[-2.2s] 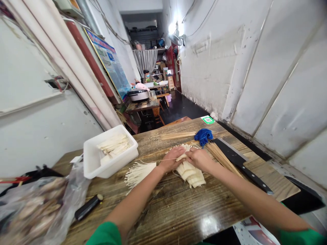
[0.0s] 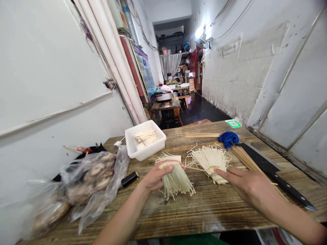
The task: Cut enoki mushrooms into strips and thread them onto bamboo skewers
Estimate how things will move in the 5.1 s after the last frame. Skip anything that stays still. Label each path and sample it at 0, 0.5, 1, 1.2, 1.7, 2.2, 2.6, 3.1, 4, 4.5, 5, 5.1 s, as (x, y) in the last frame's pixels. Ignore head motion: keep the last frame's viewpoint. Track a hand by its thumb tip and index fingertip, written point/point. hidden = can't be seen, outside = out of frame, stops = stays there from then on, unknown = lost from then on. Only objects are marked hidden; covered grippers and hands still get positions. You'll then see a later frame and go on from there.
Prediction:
flat strip of enoki mushrooms: (175, 178) (176, 178) (182, 182) (183, 184) (187, 185) (189, 187) (190, 185) (194, 180) (198, 181) (199, 184) (201, 187) (202, 188)
bamboo skewer: (225, 175) (228, 176) (236, 179) (237, 179) (237, 179) (235, 179) (230, 177) (222, 173) (221, 177) (224, 178) (227, 180) (227, 180)
left hand: (174, 168)/(180, 165) (176, 168)/(183, 166) (185, 172)/(191, 170) (187, 173)/(192, 172) (192, 176)/(198, 173) (194, 177)/(199, 173) (195, 175)/(200, 173) (196, 178)/(200, 164) (190, 173)/(192, 168) (196, 176)/(199, 171) (202, 180)/(204, 175) (203, 181)/(205, 176)
right hand: (236, 177)/(215, 170) (235, 177)/(216, 171) (224, 178)/(211, 175) (224, 178)/(212, 176) (225, 177)/(212, 176) (221, 178)/(210, 176) (216, 176)/(206, 175) (219, 174)/(208, 172) (222, 176)/(213, 175) (224, 181)/(215, 178) (226, 182)/(217, 180) (227, 182)/(217, 180)

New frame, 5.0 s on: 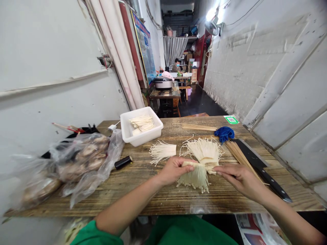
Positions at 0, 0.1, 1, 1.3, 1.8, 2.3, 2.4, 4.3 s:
flat strip of enoki mushrooms: (195, 175) (195, 176) (196, 177) (196, 173) (200, 175) (202, 177) (203, 178) (198, 172)
bamboo skewer: (220, 171) (220, 171) (218, 169) (216, 167) (219, 170) (220, 171) (221, 172) (213, 169)
left hand: (196, 169)/(198, 164) (197, 170)/(199, 165) (198, 169)/(200, 164) (197, 165)/(198, 158) (195, 167)/(199, 169) (198, 168)/(204, 172) (199, 168)/(203, 174) (194, 167)/(195, 163)
right hand: (219, 173)/(210, 170) (219, 173)/(210, 170) (216, 171)/(207, 169) (214, 169)/(206, 167) (223, 173)/(213, 170) (227, 176)/(216, 171) (229, 176)/(217, 171) (214, 171)/(206, 173)

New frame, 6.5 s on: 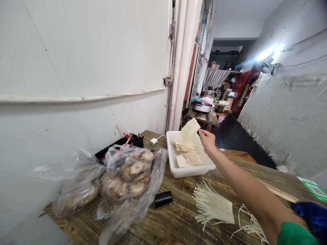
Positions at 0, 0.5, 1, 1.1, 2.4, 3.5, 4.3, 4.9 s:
flat strip of enoki mushrooms: (190, 131) (182, 143) (184, 145) stops
flat strip of enoki mushrooms: (281, 234) (281, 234) (281, 234) (281, 234) (281, 234) (273, 227) (296, 225) outside
right hand: (198, 130)/(198, 130) (178, 145)/(180, 145) (260, 183)/(257, 182) outside outside outside outside outside

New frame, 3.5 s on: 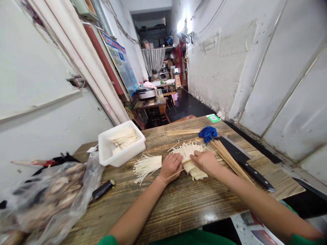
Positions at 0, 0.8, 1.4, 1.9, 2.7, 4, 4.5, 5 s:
flat strip of enoki mushrooms: (186, 152) (169, 145) (167, 182) (159, 188) (158, 191) (163, 191) stops
bamboo skewer: (181, 171) (157, 132) (149, 150) (176, 162) (211, 182) (216, 181) stops
left hand: (181, 164)/(185, 157) (156, 135)/(163, 131) (149, 175)/(159, 165) (147, 177)/(154, 169) (150, 182)/(157, 174) (157, 180)/(162, 174) stops
right hand: (192, 160)/(193, 159) (156, 135)/(159, 139) (148, 165)/(154, 167) (178, 167)/(168, 160) (211, 183)/(190, 176) (220, 180)/(196, 173) unknown

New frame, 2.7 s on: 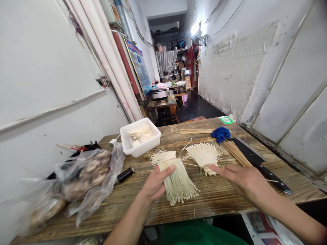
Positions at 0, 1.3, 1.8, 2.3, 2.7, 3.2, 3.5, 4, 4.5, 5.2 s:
bamboo skewer: (229, 173) (234, 173) (235, 173) stops
left hand: (175, 167)/(179, 163) (181, 166)/(183, 163) (181, 166)/(183, 163) (181, 166)/(183, 164) (181, 166)/(183, 163) (181, 166)/(184, 162) (181, 165)/(183, 163) (182, 166)/(184, 164) (182, 166)/(184, 164) (184, 168)/(186, 166)
right hand: (229, 174)/(209, 166) (237, 172)/(215, 164) unknown

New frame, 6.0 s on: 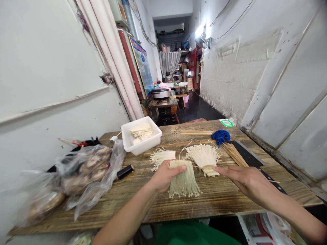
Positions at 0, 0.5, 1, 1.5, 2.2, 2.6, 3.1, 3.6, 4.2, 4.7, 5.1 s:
flat strip of enoki mushrooms: (184, 178) (185, 179) (187, 180) (189, 179) (194, 186) (195, 186) (199, 184) (198, 184) (199, 184) (200, 185) (200, 187)
bamboo skewer: (231, 174) (228, 174) (225, 173) (226, 174) (226, 176) (225, 175) (226, 180) (225, 178) stops
left hand: (188, 168)/(190, 167) (191, 170)/(193, 166) (192, 170)/(194, 168) (191, 172)/(196, 166) (199, 177)/(204, 175) (198, 176)/(204, 171) (203, 186)/(204, 173) (194, 174)/(199, 176) (193, 173)/(198, 173) (194, 173)/(198, 172) (195, 174)/(199, 180)

